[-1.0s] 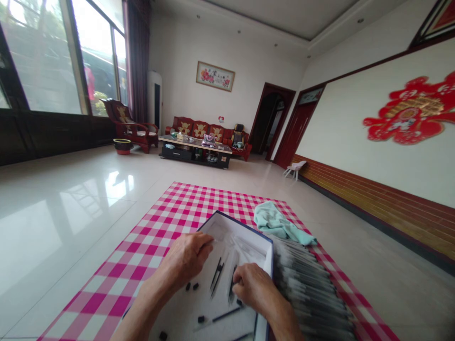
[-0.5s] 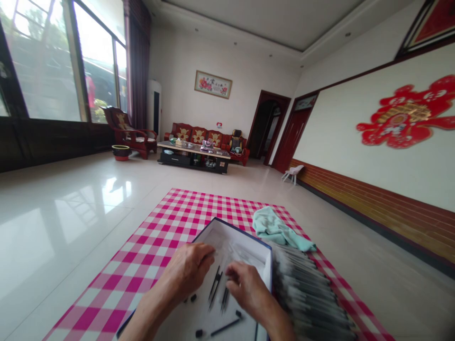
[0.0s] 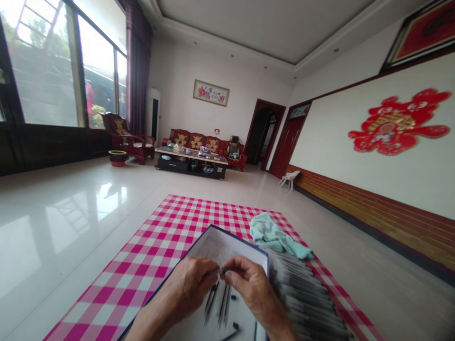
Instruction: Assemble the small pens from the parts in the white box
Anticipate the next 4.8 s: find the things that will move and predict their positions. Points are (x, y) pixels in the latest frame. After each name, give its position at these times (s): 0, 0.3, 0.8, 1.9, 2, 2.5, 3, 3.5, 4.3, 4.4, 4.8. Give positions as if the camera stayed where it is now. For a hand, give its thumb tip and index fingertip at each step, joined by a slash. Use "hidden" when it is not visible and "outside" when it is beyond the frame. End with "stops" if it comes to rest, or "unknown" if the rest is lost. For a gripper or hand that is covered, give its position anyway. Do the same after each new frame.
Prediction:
clear pen barrel with refill: (216, 272) (216, 272) (218, 271) (210, 262) (211, 262) (213, 265) (212, 266) (213, 269) (215, 273) (214, 274) (209, 270)
small black end plug: (223, 272) (221, 271) (223, 271) (219, 262) (219, 262) (220, 263) (218, 265) (219, 269) (221, 273) (222, 275) hidden
left hand: (215, 273)/(215, 285) (217, 272)/(215, 287) (218, 271)/(218, 287) (209, 262)/(222, 259) (210, 263)/(221, 262) (212, 267)/(221, 270) (212, 268)/(218, 276) (216, 268)/(218, 278) (218, 274)/(218, 286) (217, 274)/(218, 284) (211, 257)/(213, 253)
right hand: (225, 273)/(224, 268) (225, 272)/(224, 268) (227, 271)/(223, 271) (220, 278)/(216, 279) (220, 269)/(214, 266) (225, 262)/(222, 261) (221, 265)/(217, 263) (223, 268)/(217, 265) (227, 263)/(226, 285) (228, 264)/(224, 284) (232, 256)/(231, 276)

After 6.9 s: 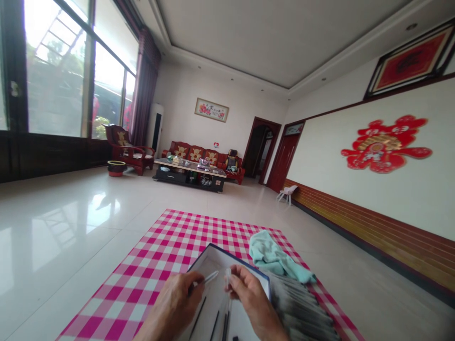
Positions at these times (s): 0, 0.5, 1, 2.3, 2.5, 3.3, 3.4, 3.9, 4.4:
clear pen barrel with refill: (205, 279) (216, 288) (219, 288) (225, 283) (225, 284) (223, 286) (223, 286) (221, 282) (225, 284)
clear pen cap: (227, 278) (237, 275) (232, 279) (234, 278) (234, 279) (230, 283) (230, 282) (227, 278) (231, 280)
left hand: (201, 283)/(206, 288) (212, 292)/(220, 296) (218, 293)/(222, 301) (224, 288)/(225, 305) (221, 288)/(225, 302) (213, 293)/(219, 300) (215, 291)/(219, 301) (210, 293)/(216, 296) (213, 292)/(220, 294)
right hand: (231, 275)/(227, 271) (241, 274)/(238, 268) (238, 275)/(237, 264) (242, 274)/(238, 269) (242, 273)/(237, 269) (239, 276)/(235, 273) (239, 275)/(235, 274) (233, 269)/(230, 272) (238, 268)/(234, 270)

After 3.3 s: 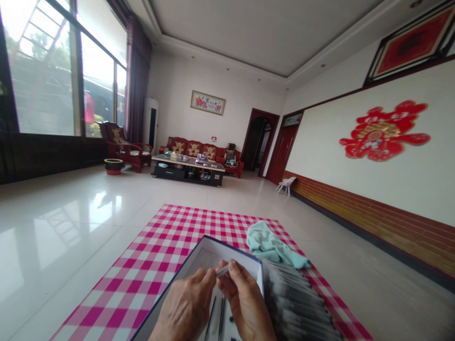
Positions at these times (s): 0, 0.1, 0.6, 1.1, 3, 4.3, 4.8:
clear pen barrel with refill: (218, 274) (217, 274) (215, 270) (220, 271) (225, 296) (219, 296) hidden
right hand: (233, 263)/(229, 261) (232, 263)/(229, 262) (227, 258)/(225, 261) (231, 256)/(228, 258) (230, 301)/(225, 303) (227, 302)/(215, 289) (265, 298)/(253, 297)

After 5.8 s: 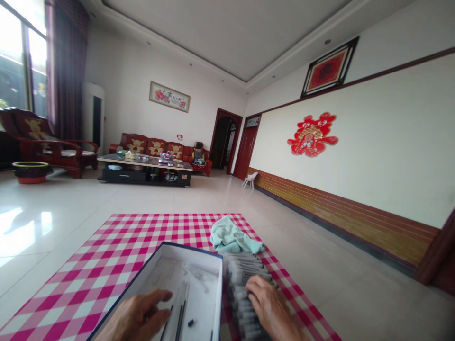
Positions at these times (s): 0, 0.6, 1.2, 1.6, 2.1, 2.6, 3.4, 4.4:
clear pen barrel: hidden hidden hidden (174, 283) (170, 289) (155, 275) (160, 288) (148, 296)
black ink refill: hidden hidden outside outside outside outside (178, 270) (151, 291)
left hand: (168, 305)/(174, 298) (149, 276)/(151, 278) (146, 281)/(155, 284) (157, 292)/(165, 281) (157, 300)/(170, 289) (149, 283)/(159, 273) (163, 289)/(173, 286) (151, 293)/(167, 271)
right hand: (254, 294)/(246, 297) (245, 286)/(236, 282) (186, 290)/(180, 300) (186, 288)/(180, 291) (171, 302)/(169, 291) outside (202, 258)/(200, 258) (185, 270)/(187, 267)

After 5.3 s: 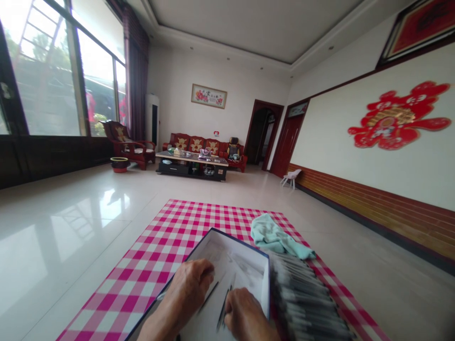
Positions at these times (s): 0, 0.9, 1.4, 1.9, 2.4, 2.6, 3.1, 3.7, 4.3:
clear pen barrel: (186, 278) (214, 272) (214, 274) (214, 270) (215, 272) (215, 273) stops
left hand: (209, 275)/(214, 272) (216, 273)/(222, 276) (212, 277)/(218, 279) (213, 270)/(222, 273) (213, 271)/(222, 274) (216, 273)/(224, 279) stops
right hand: (238, 318)/(228, 313) (225, 272)/(227, 271) (226, 271)/(225, 271) (226, 267)/(225, 274) (226, 270)/(225, 276) (229, 263)/(228, 282) (229, 264)/(227, 283) (229, 266)/(226, 284) (226, 270)/(224, 284)

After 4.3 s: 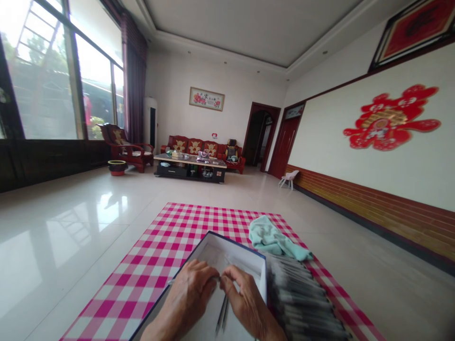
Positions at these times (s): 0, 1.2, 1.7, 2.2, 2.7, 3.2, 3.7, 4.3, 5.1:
clear pen barrel: (213, 279) (201, 261) (202, 262) (207, 264) (212, 265) (210, 264) (206, 261) (209, 263) (215, 270)
small black end plug: (219, 278) (210, 258) (194, 241) hidden hidden hidden hidden hidden hidden
clear pen cap: hidden hidden hidden hidden hidden hidden hidden (238, 277) (232, 265)
left hand: (214, 277)/(220, 284) (199, 264)/(208, 255) (202, 254)/(204, 251) (216, 286)/(222, 295) (205, 271)/(212, 271) (203, 269)/(213, 263) (200, 265)/(209, 261) (203, 268)/(211, 267) (209, 273)/(218, 276)
right hand: (223, 274)/(222, 288) (236, 280)/(232, 292) (211, 288)/(203, 291) (220, 289)/(212, 299) unknown

